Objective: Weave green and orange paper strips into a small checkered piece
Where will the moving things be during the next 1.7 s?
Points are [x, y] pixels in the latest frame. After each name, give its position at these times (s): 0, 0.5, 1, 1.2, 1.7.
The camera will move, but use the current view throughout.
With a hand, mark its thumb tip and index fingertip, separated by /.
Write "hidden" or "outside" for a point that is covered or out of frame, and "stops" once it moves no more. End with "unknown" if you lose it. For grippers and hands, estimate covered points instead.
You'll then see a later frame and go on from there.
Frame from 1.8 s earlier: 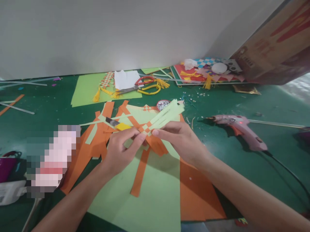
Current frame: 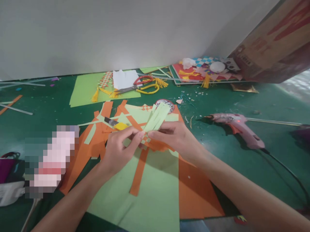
green and orange woven paper strips: [152, 128] [150, 129] [157, 121] [174, 119] [172, 158]
left hand: [143, 133]/[141, 143] [140, 129]/[139, 140] [130, 126]/[133, 115] [149, 145]/[151, 140] [141, 168]/[148, 168]
right hand: [145, 132]/[153, 143] [146, 134]/[157, 145] [157, 126]/[168, 136] [172, 125]/[180, 134] [171, 165]/[185, 174]

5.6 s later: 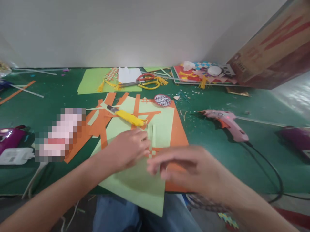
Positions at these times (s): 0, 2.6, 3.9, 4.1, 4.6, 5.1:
white paper tissue: [129, 75] [129, 75] [125, 51] [139, 86] [163, 132] [148, 145]
left hand: [148, 150]/[145, 151] [147, 157]/[141, 151] [147, 156]/[140, 150] [147, 144]/[135, 144] [140, 136]/[143, 136] [143, 133]/[143, 137]
right hand: [158, 180]/[148, 178] [140, 106]/[135, 103] [142, 34]/[131, 38] [155, 64]/[148, 67] [167, 114]/[165, 121] [157, 136]/[157, 143]

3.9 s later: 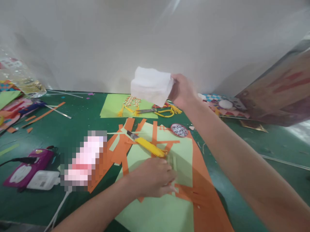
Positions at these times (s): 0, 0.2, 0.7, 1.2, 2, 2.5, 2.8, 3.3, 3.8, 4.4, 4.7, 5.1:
green and orange woven paper strips: [176, 187] [184, 185] stops
white paper tissue: [152, 86] [165, 118] [193, 167] [177, 180] [175, 173] [183, 187] [179, 183] [186, 195] [195, 208] [211, 228] [186, 210] [193, 223]
left hand: [176, 192]/[167, 184] [180, 181]/[165, 178] [178, 175]/[180, 174] [181, 172]/[178, 174] [178, 168]/[178, 180] [187, 178]/[177, 181] [182, 176]/[183, 182] [188, 180]/[185, 192] [202, 198]/[205, 203] [198, 217]/[207, 229] [193, 209]/[181, 220] [188, 226]/outside
right hand: [170, 78]/[160, 79] [185, 106]/[179, 107] [201, 153]/[196, 158] [191, 176]/[191, 182] [184, 198]/[175, 178] [193, 179]/[195, 190] [196, 190]/[184, 184] [192, 187]/[193, 193] [202, 208]/[202, 213] [213, 228]/[199, 215] [205, 213]/[194, 219] outside/[195, 231]

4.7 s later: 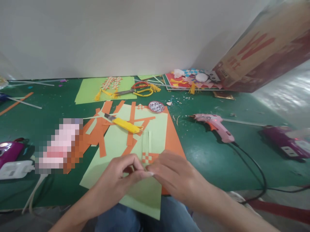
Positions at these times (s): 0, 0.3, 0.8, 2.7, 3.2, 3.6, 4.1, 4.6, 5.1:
white paper tissue: [150, 173] [155, 180] [163, 192] hidden hidden hidden hidden hidden hidden
left hand: [148, 169]/[138, 180] [147, 184]/[138, 199] [150, 189]/[147, 200] [131, 157]/[131, 160] [131, 158]/[131, 161] [130, 158]/[131, 161] [138, 135]/[147, 144] [137, 141]/[140, 149] [132, 138]/[131, 148]
right hand: [155, 170]/[151, 177] [160, 187]/[151, 186] [158, 202]/[158, 210] unknown

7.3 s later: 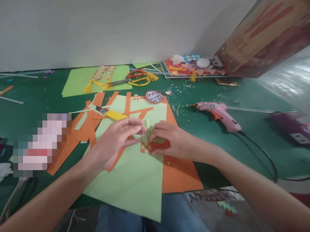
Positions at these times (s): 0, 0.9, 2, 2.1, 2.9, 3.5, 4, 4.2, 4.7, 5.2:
green and orange woven paper strips: [148, 144] [149, 144] [150, 142] [150, 142] [151, 139] [151, 140] [149, 138] [150, 138] [151, 141] [150, 137]
left hand: [140, 125]/[143, 128] [140, 123]/[142, 126] [147, 148]/[144, 148] [149, 149]/[144, 148] [149, 146]/[144, 149] [148, 147]/[145, 150] [148, 146]/[144, 150] [148, 147]/[143, 150] [149, 147]/[143, 149] [151, 147]/[145, 146]
right hand: [150, 152]/[152, 146] [151, 152]/[151, 144] [153, 148]/[152, 145] [153, 148]/[153, 146] [155, 143]/[151, 140] [153, 145]/[153, 146] [153, 143]/[157, 147] [151, 143]/[156, 147] [151, 149]/[153, 145] [154, 142]/[153, 144]

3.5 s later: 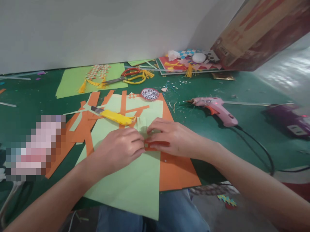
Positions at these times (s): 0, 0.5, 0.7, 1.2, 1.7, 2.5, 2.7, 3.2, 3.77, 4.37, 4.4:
green and orange woven paper strips: [147, 139] [145, 137] [145, 137] [146, 140] [146, 136] [150, 131] [151, 131] stops
left hand: [144, 146]/[142, 149] [144, 145]/[140, 149] [144, 146]/[140, 149] [145, 147]/[139, 148] [147, 146]/[141, 146] [146, 130]/[142, 134] [148, 134]/[143, 137] [148, 135]/[143, 128] [149, 134]/[141, 131] stops
right hand: [149, 144]/[149, 145] [149, 142]/[154, 146] [147, 142]/[153, 145] [147, 148]/[150, 144] [150, 141]/[149, 143] [149, 133]/[154, 137] [149, 132]/[154, 137] [149, 133]/[155, 140] [148, 136]/[156, 141] stops

